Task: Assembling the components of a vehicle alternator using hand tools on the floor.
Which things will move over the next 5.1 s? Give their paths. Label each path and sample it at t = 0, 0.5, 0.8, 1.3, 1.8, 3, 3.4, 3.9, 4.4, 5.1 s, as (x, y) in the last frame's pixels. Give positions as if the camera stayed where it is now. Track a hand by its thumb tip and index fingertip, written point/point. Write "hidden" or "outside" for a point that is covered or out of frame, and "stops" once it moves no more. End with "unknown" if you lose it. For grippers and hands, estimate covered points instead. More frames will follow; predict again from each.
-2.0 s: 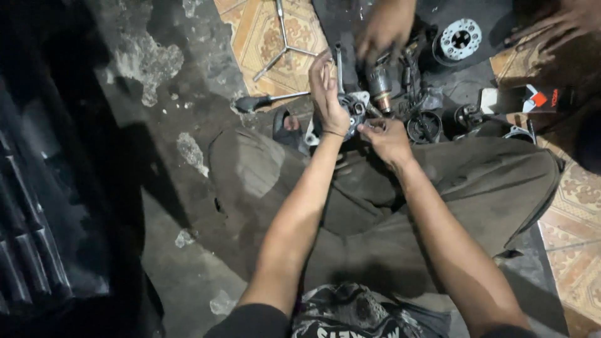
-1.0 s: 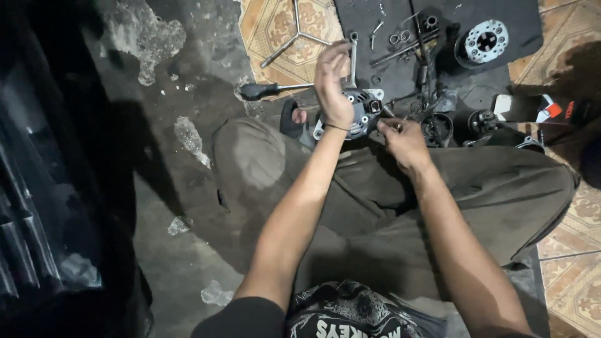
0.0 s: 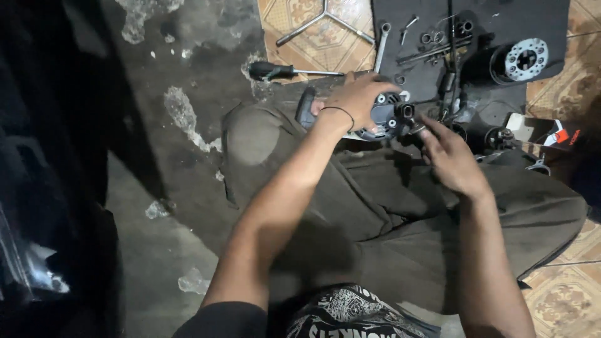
small bolt: (416, 129) (410, 130) (409, 127) (404, 120) (395, 118) hidden hidden hidden hidden hidden
small bolt: (404, 37) (404, 37) (404, 37) (404, 37) (404, 37) (404, 37) (402, 57) (399, 90) (381, 97) hidden
small bolt: (412, 22) (412, 22) (412, 22) (412, 22) (412, 22) (412, 22) (412, 22) (412, 22) (412, 22) (398, 65)
left hand: (375, 128)/(395, 90) (381, 115)/(391, 81) (380, 116)/(395, 83) (384, 114)/(389, 83) (378, 115)/(392, 82) (378, 116)/(387, 82) (379, 119)/(388, 81) (381, 117)/(378, 90) stops
right hand: (428, 135)/(420, 123) (408, 133)/(417, 134) (411, 129)/(404, 123) (402, 125)/(408, 112) (395, 124)/(402, 114) (417, 35)/(422, 31) (413, 34)/(419, 34) (395, 96)/(396, 83) (392, 105)/(387, 90) (421, 25)/(413, 17)

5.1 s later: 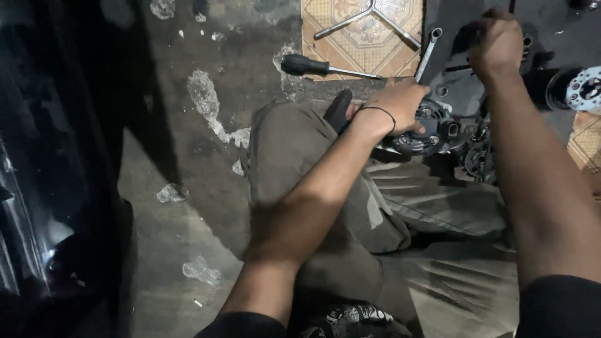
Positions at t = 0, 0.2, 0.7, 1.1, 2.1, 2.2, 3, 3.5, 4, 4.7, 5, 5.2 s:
Y-shaped socket wrench: (372, 9) (372, 9) (372, 9) (372, 9) (372, 9) (372, 9) (380, 8) outside (594, 190) (503, 150) (498, 144) (496, 139)
small bolt: (450, 85) (443, 100) (425, 140) (407, 144) hidden hidden hidden hidden hidden hidden hidden hidden
left hand: (416, 132)/(424, 100) (415, 132)/(425, 99) (417, 127)/(419, 103) (420, 124)/(420, 106) (423, 119)/(423, 98) (424, 118)/(421, 98) (420, 130)/(418, 105) (415, 136)/(413, 109) (413, 133)/(419, 100) (415, 135)/(424, 104) (415, 135)/(423, 106) (414, 132)/(422, 101)
right hand: (478, 34)/(472, 24) (478, 40)/(480, 27) (421, 152)/(427, 143) (413, 150)/(415, 144) (407, 142)/(410, 132) (406, 141)/(411, 132) (385, 16)/(377, 2) (462, 4)/outside (546, 160)/outside (479, 133)/(481, 108) (482, 126)/(479, 104) (478, 126)/(466, 113)

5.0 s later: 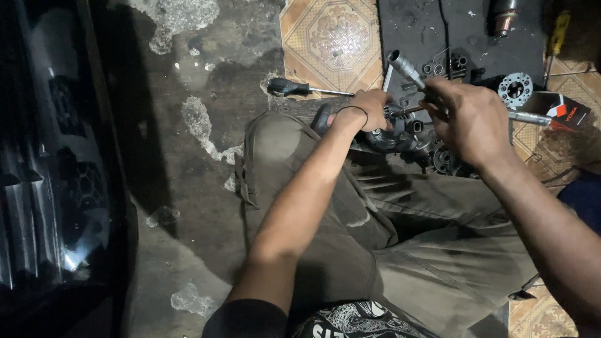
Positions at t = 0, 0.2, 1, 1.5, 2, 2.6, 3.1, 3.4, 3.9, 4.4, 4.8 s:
alternator: (386, 128) (386, 130) (394, 147) (391, 145) (389, 144) (374, 150) (374, 146) (379, 145) (381, 147) (383, 144) (387, 151)
Y-shaped socket wrench: (441, 101) (438, 97) (443, 82) (429, 111) (432, 102) (409, 111) (396, 111) (408, 106) (404, 115) (417, 103) (414, 113)
left hand: (385, 130)/(389, 107) (385, 128)/(386, 103) (428, 116)/(431, 108) (412, 121)/(412, 116) (409, 119)/(401, 113) (396, 117)/(411, 93) (395, 104)/(402, 107) (394, 126)/(399, 113) (395, 113)/(405, 106) (399, 103)/(397, 106) (410, 119)/(410, 108)
right hand: (432, 102)/(426, 85) (429, 102)/(418, 94) (435, 79)/(451, 77) (417, 128)/(464, 147) (428, 110)/(463, 135) (438, 154)/(446, 167) (407, 128)/(413, 139) (425, 133)/(438, 139) (419, 136)/(432, 155) (432, 123)/(442, 133) (445, 156)/(446, 153)

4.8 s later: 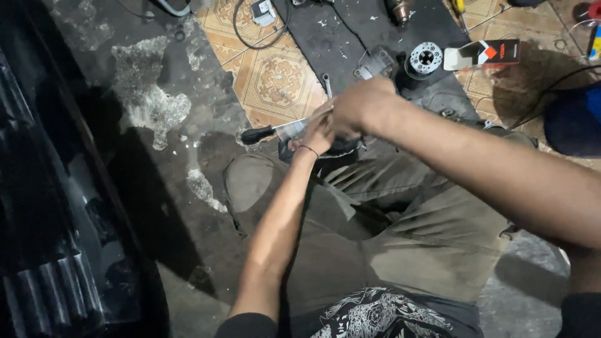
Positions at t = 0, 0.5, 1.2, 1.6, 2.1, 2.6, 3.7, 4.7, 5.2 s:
alternator: (342, 146) (344, 142) (345, 142) (341, 128) (341, 130) (342, 129) (318, 124) (329, 111) (319, 117)
Y-shaped socket wrench: (336, 107) (341, 108) (342, 114) (355, 104) (352, 122) (350, 123) (349, 119) (342, 125) (334, 109)
left hand: (344, 114)/(344, 105) (336, 121)/(338, 117) (345, 123)/(342, 123) (340, 130)/(338, 102) (333, 127)/(326, 107) (335, 128)/(322, 110) (357, 132)/(350, 135) (342, 137)/(342, 132) (341, 140)/(339, 127)
right hand: (355, 127)/(361, 125) (347, 125)/(357, 128) (349, 116)/(360, 117) (357, 115)/(361, 113) (361, 130)/(357, 124) (357, 132)/(354, 122) (351, 137)/(368, 139) (361, 147)/(364, 148) (333, 146)/(351, 145)

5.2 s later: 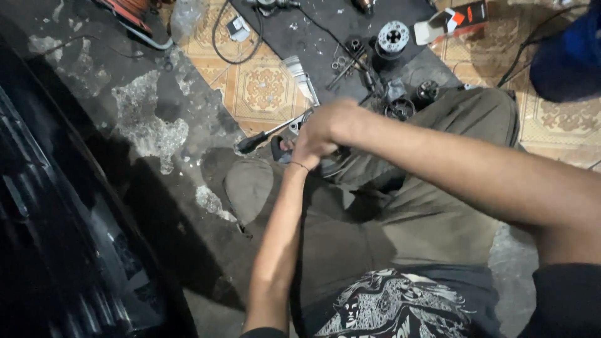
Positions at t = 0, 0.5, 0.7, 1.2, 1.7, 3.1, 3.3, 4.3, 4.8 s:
alternator: (308, 122) (331, 144) (317, 116) (312, 119) (311, 121) (323, 141) (323, 142) (322, 131) (320, 129)
Y-shaped socket wrench: (317, 111) (304, 125) (323, 118) (309, 123) (315, 119) (311, 115) (307, 111) (328, 91) (324, 93)
left hand: (333, 140)/(329, 129) (336, 129)/(335, 126) (322, 134)/(322, 129) (327, 129)/(325, 115) (330, 143)/(330, 125) (314, 127)/(323, 113) (312, 125)/(316, 117) (323, 152)/(309, 113) (332, 136)/(315, 105)
right hand: (318, 144)/(336, 141) (305, 137)/(325, 138) (327, 134)/(342, 133) (308, 132)/(317, 131) (319, 132)/(333, 126) (310, 123)/(300, 101) (312, 131)/(304, 121) (325, 96)/(331, 94) (321, 99)/(328, 97)

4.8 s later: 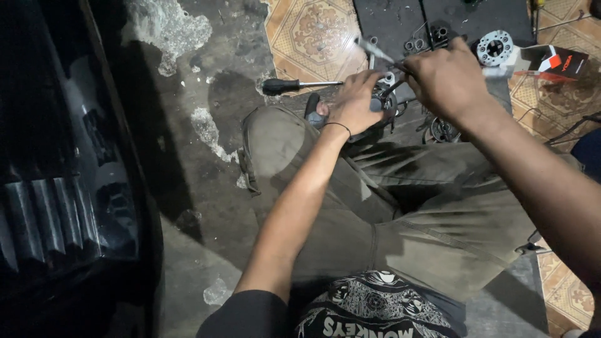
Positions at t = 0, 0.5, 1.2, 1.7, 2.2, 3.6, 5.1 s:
alternator: (376, 103) (379, 121) (380, 120) (378, 125) (380, 123) (379, 123) (379, 111)
Y-shaped socket wrench: (413, 69) (416, 77) (407, 75) (403, 78) (409, 79) (410, 77) (414, 88)
left hand: (385, 117)/(383, 75) (401, 87)/(406, 79) (402, 83)/(408, 85) (388, 87)/(396, 75) (385, 90)/(392, 70) (389, 99)/(401, 85) (373, 133)/(386, 92)
right hand: (408, 75)/(415, 75) (409, 77)/(440, 76) (408, 75)/(424, 78) (395, 92)/(405, 94) (400, 69)/(419, 82) (395, 96)/(409, 84) (412, 93)/(407, 92)

